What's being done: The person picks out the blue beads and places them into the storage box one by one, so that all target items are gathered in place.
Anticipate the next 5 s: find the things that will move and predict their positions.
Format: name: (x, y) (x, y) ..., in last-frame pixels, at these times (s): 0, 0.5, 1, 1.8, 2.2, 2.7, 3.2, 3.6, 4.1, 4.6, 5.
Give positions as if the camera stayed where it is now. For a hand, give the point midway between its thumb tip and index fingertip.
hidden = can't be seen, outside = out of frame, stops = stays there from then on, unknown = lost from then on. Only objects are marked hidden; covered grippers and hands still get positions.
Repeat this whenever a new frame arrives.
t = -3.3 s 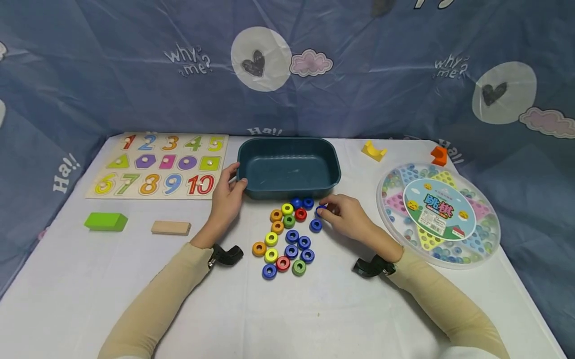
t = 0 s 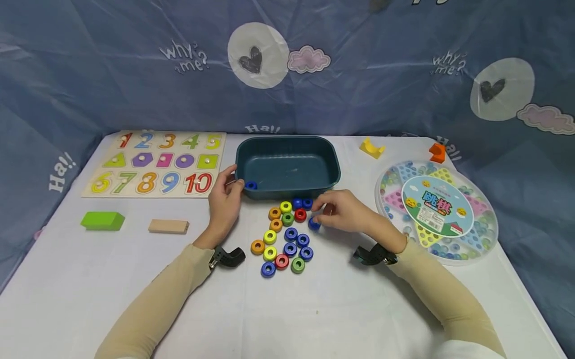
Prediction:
blue ring bead: (314, 223) (314, 223) (314, 219) (257, 175) (251, 178) stops
blue ring bead: (306, 203) (306, 203) (306, 203) (306, 203) (306, 203) (306, 203) (306, 203) (307, 205) (310, 208) (311, 209) (300, 186)
right hand: (308, 216) (306, 226) (306, 220) (250, 175) (247, 176) (251, 174) (291, 182) (304, 208) (302, 210) (303, 211) (291, 189)

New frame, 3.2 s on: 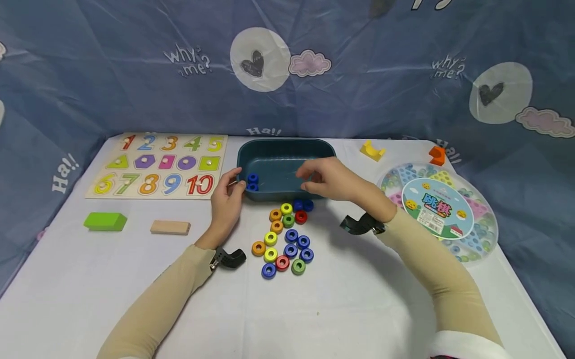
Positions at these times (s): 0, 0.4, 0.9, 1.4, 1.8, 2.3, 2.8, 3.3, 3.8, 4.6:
blue ring bead: (307, 205) (308, 206) (311, 209) (311, 210) (301, 187) (270, 181) (261, 183) stops
right hand: (292, 184) (305, 210) (303, 211) (304, 212) (292, 191) (263, 182) (255, 183) (257, 178) (292, 181) (296, 242)

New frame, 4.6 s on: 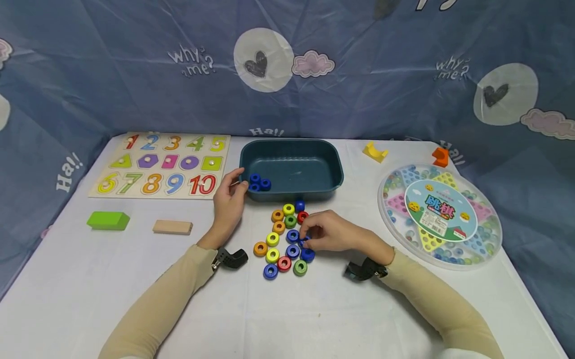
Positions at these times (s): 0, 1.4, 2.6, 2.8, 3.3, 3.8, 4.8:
blue ring bead: (305, 242) (301, 184) (271, 177) stops
blue ring bead: (307, 255) (307, 255) (307, 255) (307, 255) (307, 255) (310, 257) (307, 239)
right hand: (298, 243) (294, 188) (265, 175) (268, 171) (295, 194) (305, 260) (301, 242)

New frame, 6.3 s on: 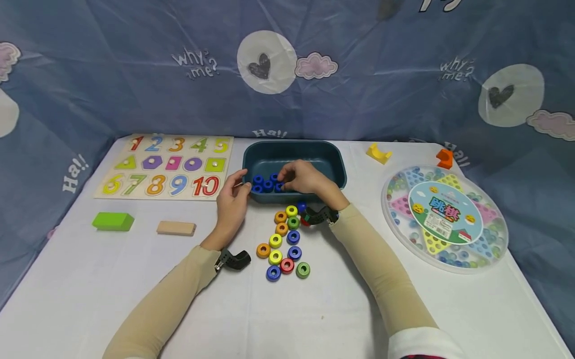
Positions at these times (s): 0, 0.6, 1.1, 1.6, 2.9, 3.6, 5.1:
blue ring bead: (302, 207) (302, 207) (302, 210) (311, 210) (318, 212) (291, 181) (286, 182)
right hand: (275, 186) (274, 175) (299, 210) (303, 214) (308, 213) (284, 182) (287, 230)

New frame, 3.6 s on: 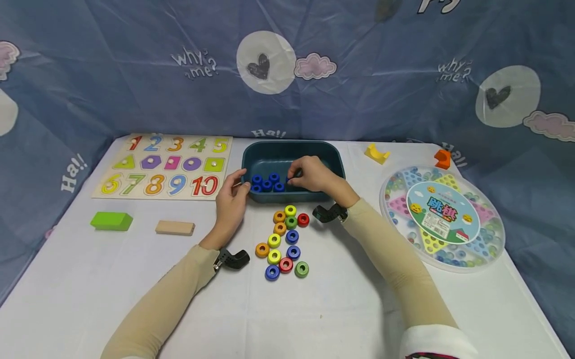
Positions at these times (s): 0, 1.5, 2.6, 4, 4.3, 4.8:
blue ring bead: (292, 236) (292, 236) (298, 182) (294, 187) stops
blue ring bead: (293, 252) (293, 252) (293, 252) (290, 253) (299, 183) (298, 179)
right hand: (283, 182) (286, 229) (292, 184) (286, 252) (291, 190) (293, 178)

